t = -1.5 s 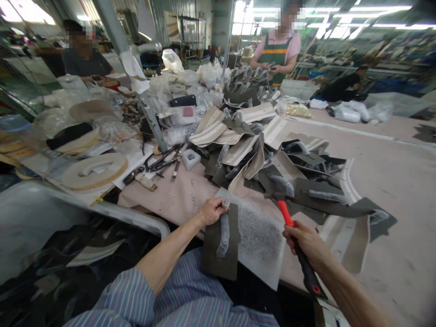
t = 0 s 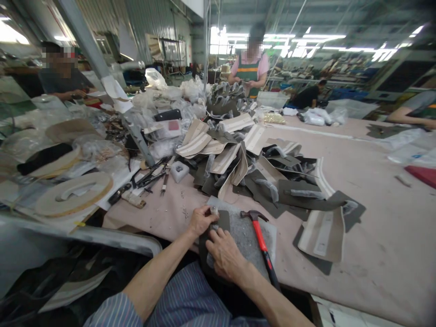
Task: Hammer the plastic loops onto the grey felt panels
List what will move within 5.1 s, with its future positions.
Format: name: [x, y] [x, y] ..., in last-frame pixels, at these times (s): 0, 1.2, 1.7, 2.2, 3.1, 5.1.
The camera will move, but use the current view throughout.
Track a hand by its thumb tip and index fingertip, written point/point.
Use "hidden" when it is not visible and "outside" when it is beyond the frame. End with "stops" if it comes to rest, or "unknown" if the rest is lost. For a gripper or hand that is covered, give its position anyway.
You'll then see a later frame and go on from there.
red and black claw hammer: [263, 247] [263, 251] [259, 245] [337, 197] [277, 231] [277, 231]
small metal punch: [213, 212] [208, 215] [213, 219] [212, 218] hidden [200, 217]
grey felt panel with loop: [213, 241] [214, 253] [213, 256] [214, 254] hidden hidden
left hand: [218, 214]/[217, 212] [212, 219]/[212, 217] [213, 223]/[216, 224] [213, 223]/[217, 223] unknown
right hand: [214, 254]/[208, 249] [257, 240]/[265, 237] [254, 232]/[253, 240] [292, 211]/[281, 210] unknown

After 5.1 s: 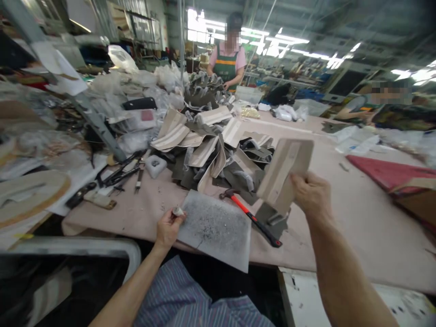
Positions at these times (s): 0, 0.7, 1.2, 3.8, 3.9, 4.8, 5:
red and black claw hammer: [251, 217] [251, 217] [250, 217] [231, 222] stops
small metal punch: [178, 213] [187, 203] [189, 203] hidden hidden [178, 205] [173, 202]
left hand: [184, 216]/[181, 213] [192, 205]/[189, 200] [194, 205]/[193, 203] unknown

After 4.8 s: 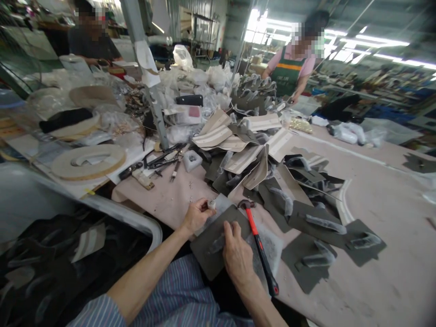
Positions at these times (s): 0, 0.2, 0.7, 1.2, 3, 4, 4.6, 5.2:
red and black claw hammer: [258, 241] [258, 241] [258, 241] [258, 239] [292, 227] [274, 245] stops
small metal punch: [211, 205] [208, 201] [220, 205] [220, 205] [223, 212] hidden [188, 216] [200, 202]
grey felt panel with loop: [219, 242] [213, 248] [216, 247] [216, 246] [213, 246] [215, 219] hidden hidden
grey felt panel with loop: [310, 261] [310, 261] [310, 261] [310, 261] [310, 261] [310, 261] [313, 263] [231, 235]
left hand: [216, 211]/[215, 207] [214, 207]/[213, 203] [227, 209]/[224, 205] [226, 210]/[224, 207] [223, 217]/[227, 215] unknown
right hand: [231, 240]/[224, 225] [220, 241]/[210, 234] [233, 243]/[218, 227] [257, 243]/[259, 244] [282, 231]/[280, 237] [232, 214]/[225, 210] [330, 255]/[329, 256] [255, 230]/[258, 216]

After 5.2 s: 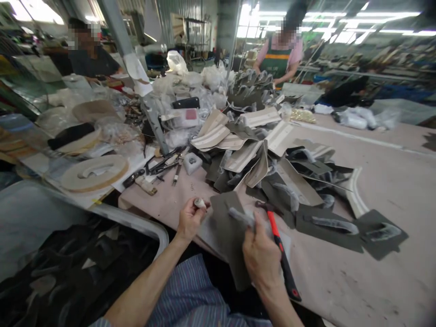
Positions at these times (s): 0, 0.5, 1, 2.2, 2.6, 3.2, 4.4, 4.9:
red and black claw hammer: [279, 243] [279, 243] [279, 241] [274, 236] [281, 245] [291, 257] [288, 247] [292, 241]
small metal punch: [200, 203] [216, 199] [229, 206] [233, 213] [233, 213] [219, 197] [225, 200] [228, 203]
grey felt panel with loop: [234, 234] [227, 246] [229, 246] [227, 248] [227, 249] [229, 249] [225, 239] [224, 241]
left hand: [206, 207]/[202, 201] [221, 202]/[219, 198] [234, 210]/[231, 207] [233, 217]/[237, 215] [234, 218]/[237, 216] [225, 201]/[222, 197] [230, 204]/[228, 203] [230, 208]/[232, 208]
right hand: [256, 228]/[259, 214] [229, 234]/[232, 226] [277, 239]/[284, 235] [286, 248]/[282, 227] unknown

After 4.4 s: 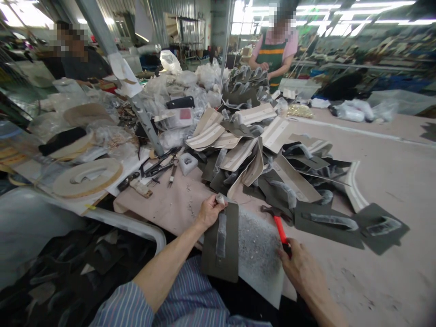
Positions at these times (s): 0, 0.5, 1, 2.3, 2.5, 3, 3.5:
red and black claw hammer: [286, 246] [287, 241] hidden [297, 254] stops
small metal punch: [221, 200] [224, 204] [224, 206] [210, 206] [208, 207] [209, 208] [208, 198]
grey felt panel with loop: [221, 241] [220, 242] [221, 242] [138, 210] hidden hidden hidden
grey felt panel with loop: [328, 224] [328, 224] [328, 224] [328, 224] [328, 224] [345, 245] [224, 245]
left hand: [226, 204]/[224, 203] [226, 208]/[228, 208] [226, 210]/[229, 209] [203, 205]/[206, 207] [215, 212]/[212, 207] [215, 212]/[213, 209] [214, 202]/[212, 198]
right hand: [281, 246]/[284, 243] [281, 222]/[277, 231] unknown

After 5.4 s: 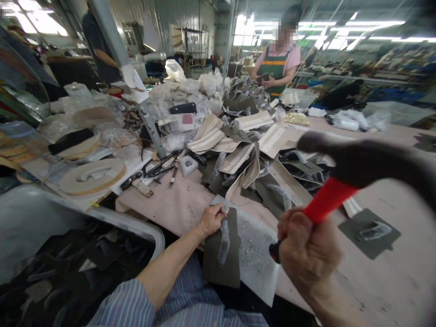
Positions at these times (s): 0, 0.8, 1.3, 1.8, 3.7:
red and black claw hammer: [320, 207] [268, 253] [264, 256] [264, 256] hidden
small metal punch: [224, 210] [224, 210] [190, 183] [212, 208] [220, 214]
grey felt panel with loop: [222, 246] [223, 246] [213, 231] [207, 249] [210, 248]
left hand: [224, 215]/[228, 215] [227, 216]/[227, 212] [196, 184]/[195, 183] [217, 211]/[215, 206] [219, 218]/[223, 217]
right hand: [279, 219]/[277, 223] [249, 242]/[254, 239] [231, 234]/[223, 227] [222, 247]/[206, 231] unknown

